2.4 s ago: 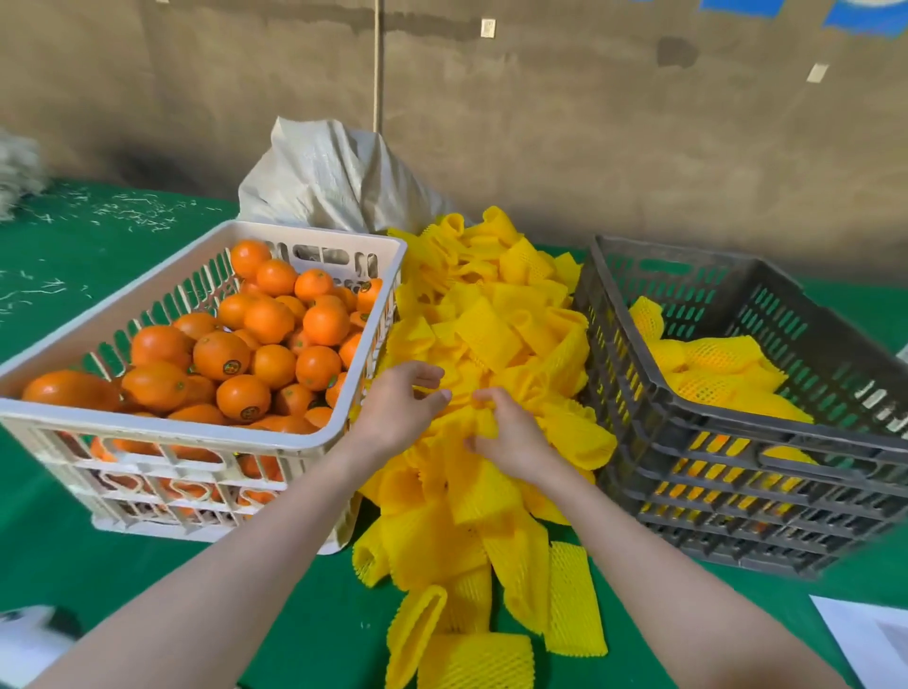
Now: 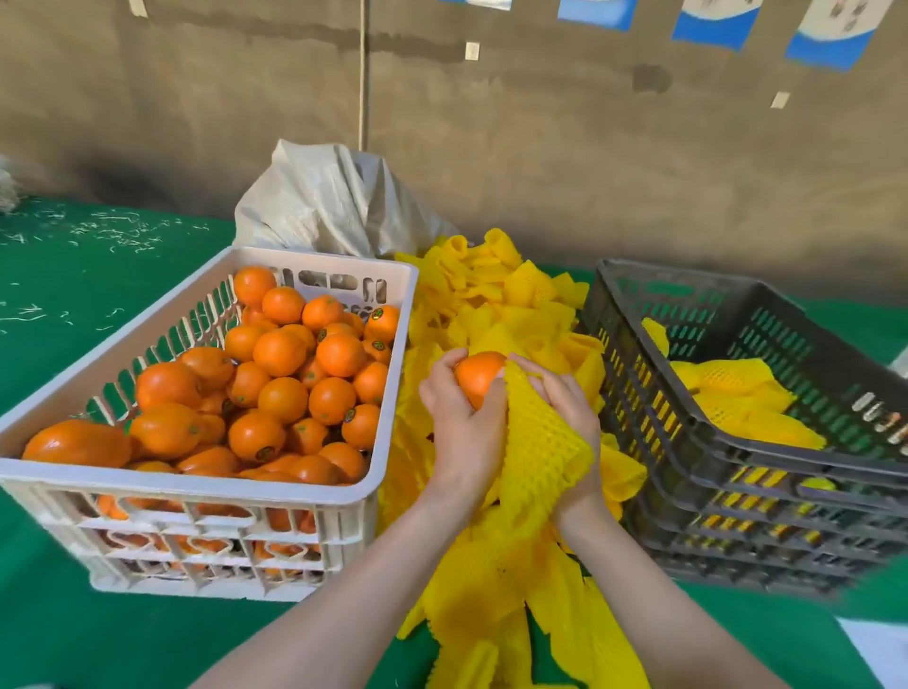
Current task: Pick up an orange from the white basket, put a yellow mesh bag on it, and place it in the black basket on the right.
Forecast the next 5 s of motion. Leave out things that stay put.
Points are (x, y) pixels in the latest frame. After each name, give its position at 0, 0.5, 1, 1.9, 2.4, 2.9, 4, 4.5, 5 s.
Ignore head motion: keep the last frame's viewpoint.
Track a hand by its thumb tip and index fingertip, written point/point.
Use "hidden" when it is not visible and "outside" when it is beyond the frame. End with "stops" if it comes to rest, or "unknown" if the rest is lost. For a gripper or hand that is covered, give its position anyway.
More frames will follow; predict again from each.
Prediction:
orange: (481, 378) (548, 434) (575, 455) (558, 452) (574, 455) (589, 456) (591, 475) (596, 444) (664, 421)
yellow mesh bag: hidden (596, 461) (587, 466) (551, 453) (580, 463) (582, 456) (580, 472) (581, 435) (635, 412)
left hand: (497, 373)/(467, 348) (570, 436)/(540, 398) (564, 420)/(554, 411) (504, 394)/(521, 433) (535, 387)/(544, 423) (532, 386)/(535, 427) (634, 448)/(594, 427) (583, 382)/(584, 378) (619, 355)/(631, 357)

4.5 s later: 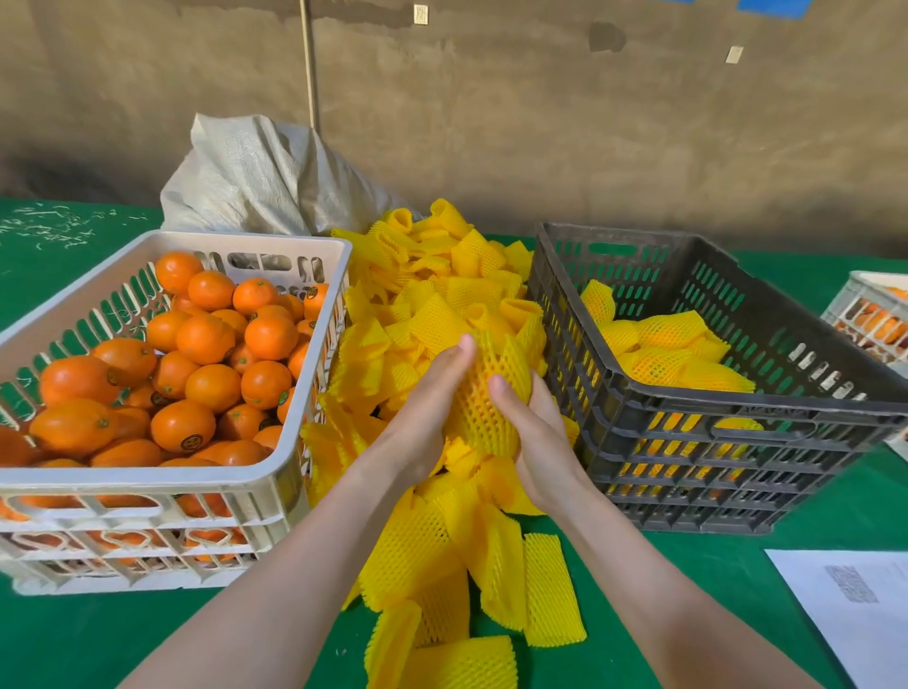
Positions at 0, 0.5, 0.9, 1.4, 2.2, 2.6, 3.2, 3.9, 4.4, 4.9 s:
orange: (488, 401) (539, 372) (678, 296) (660, 380) hidden hidden hidden hidden hidden hidden
yellow mesh bag: (490, 395) (539, 367) (678, 296) (658, 377) hidden hidden hidden hidden hidden hidden
orange: (271, 335) (271, 335) (271, 335) (271, 335) (271, 335) (271, 335) (271, 335) (271, 335) (285, 334) (264, 254)
yellow mesh bag: hidden hidden hidden hidden hidden (444, 506) (438, 406) (229, 363) (232, 379) (266, 360)
left hand: (483, 340)/(495, 339) (522, 311)/(535, 313) (616, 291)/(599, 277) (670, 366)/(658, 349) (509, 331)/(518, 321) (432, 369)/(445, 364) (436, 416)/(425, 372) (215, 295)/(227, 294) (281, 338)/(285, 312) (268, 273)/(276, 222)
right hand: (482, 381)/(485, 350) (505, 382)/(538, 311) (644, 302)/(696, 260) (671, 404)/(656, 367) (526, 396)/(526, 385) (453, 516)/(443, 468) (451, 377)/(443, 359) (227, 297)/(236, 318) (231, 315)/(240, 329) (291, 294)/(279, 316)

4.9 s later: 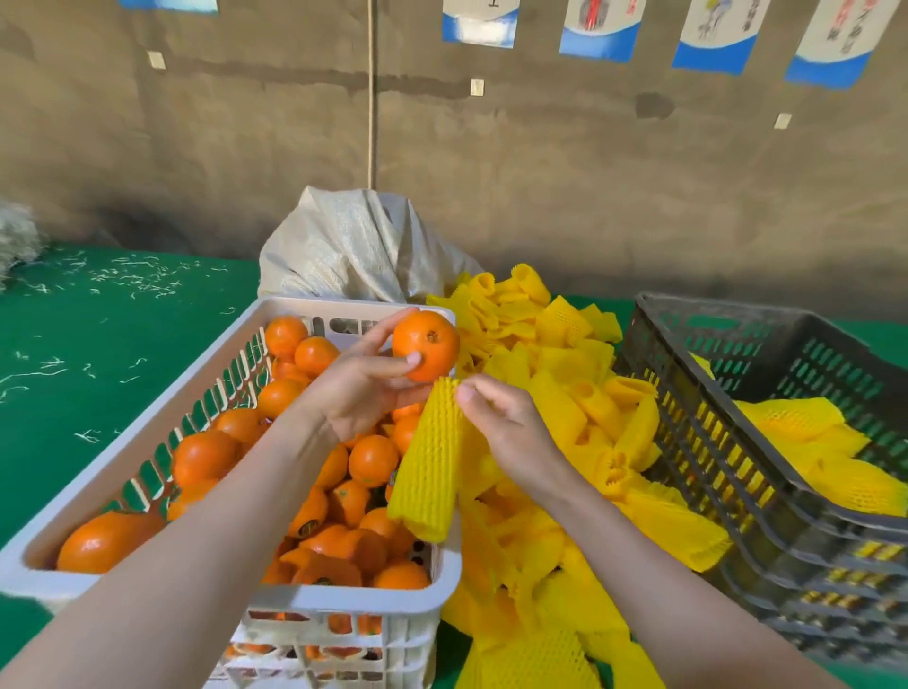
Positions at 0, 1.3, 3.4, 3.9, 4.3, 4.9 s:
orange: (424, 345) (615, 457) (606, 466) (626, 482) (634, 499) (626, 477)
yellow mesh bag: (428, 462) (673, 493) (620, 474) (639, 498) (645, 503) (621, 486)
left hand: (436, 368)/(430, 309) (630, 454)/(656, 421) (556, 408)/(578, 432) (604, 420)/(577, 476) (615, 428)/(588, 476) (583, 411)/(604, 452)
right hand: (453, 389)/(445, 414) (638, 430)/(609, 418) (655, 426)/(611, 439) (624, 432)/(619, 447) (641, 443)/(655, 472) (638, 427)/(619, 430)

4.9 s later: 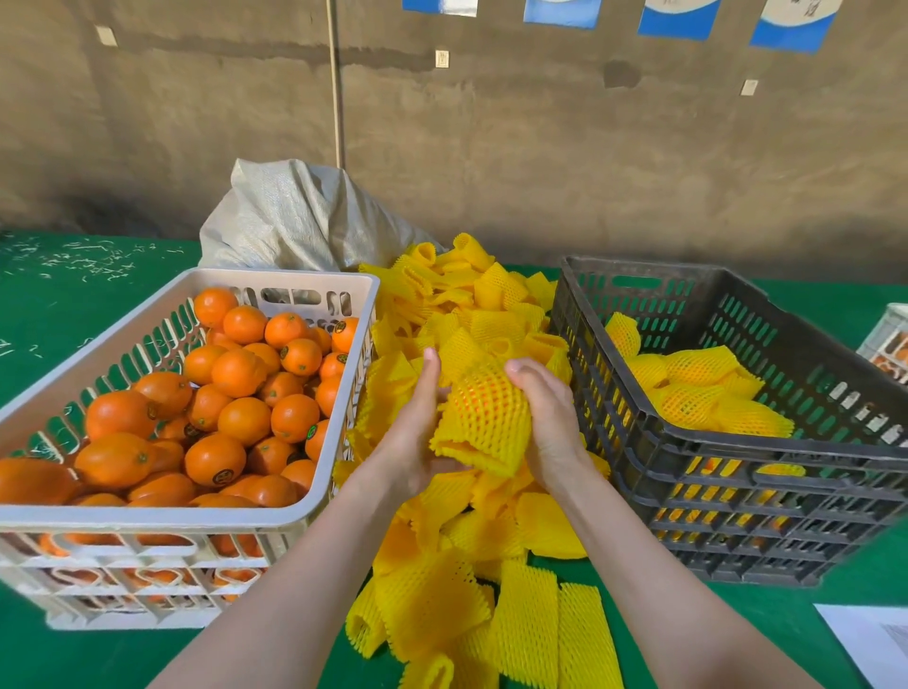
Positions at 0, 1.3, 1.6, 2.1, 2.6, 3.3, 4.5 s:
orange: (490, 409) (479, 440) (487, 431) (503, 445) (557, 390) (671, 337) hidden
yellow mesh bag: (484, 418) (479, 450) (488, 437) (503, 445) (557, 385) (670, 330) hidden
left hand: (446, 351)/(479, 391) (491, 387)/(510, 409) (482, 367)/(486, 383) (504, 377)/(497, 342) (522, 337)/(539, 344) (665, 402)/(653, 384) (568, 352)/(568, 361)
right hand: (497, 363)/(484, 368) (482, 381)/(507, 420) (508, 357)/(497, 374) (495, 399)/(481, 397) (541, 367)/(558, 336) (662, 328)/(688, 297) (562, 302)/(561, 291)

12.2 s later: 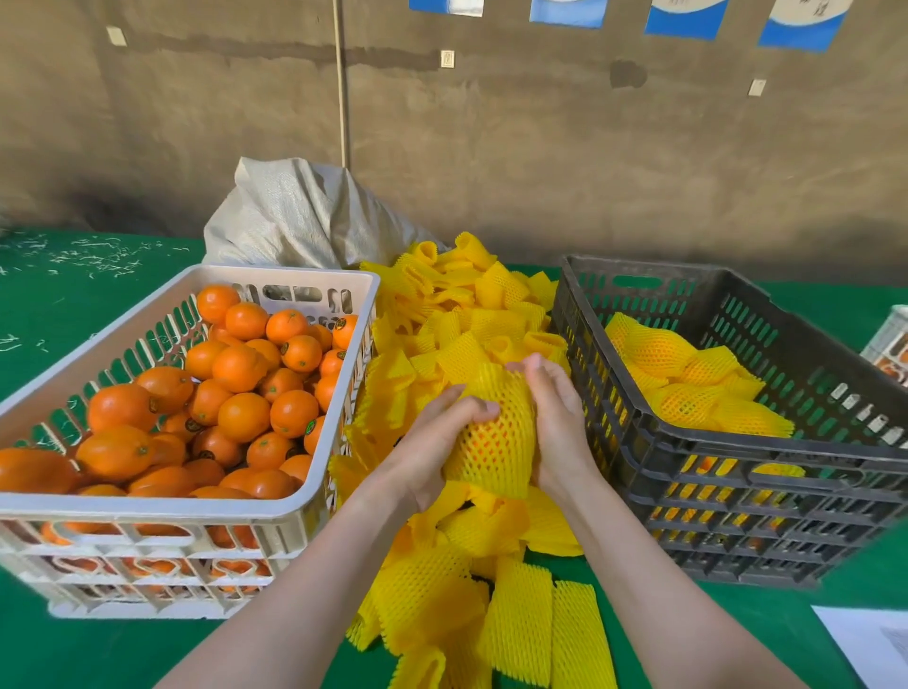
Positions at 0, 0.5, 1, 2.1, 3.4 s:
orange: (492, 433) (518, 407) (714, 308) hidden hidden
yellow mesh bag: (494, 430) (519, 403) (712, 302) hidden hidden
right hand: (523, 355)/(504, 367) (480, 435)/(530, 370) (678, 324)/(728, 284) (636, 311)/(635, 294) (431, 383)/(434, 356)

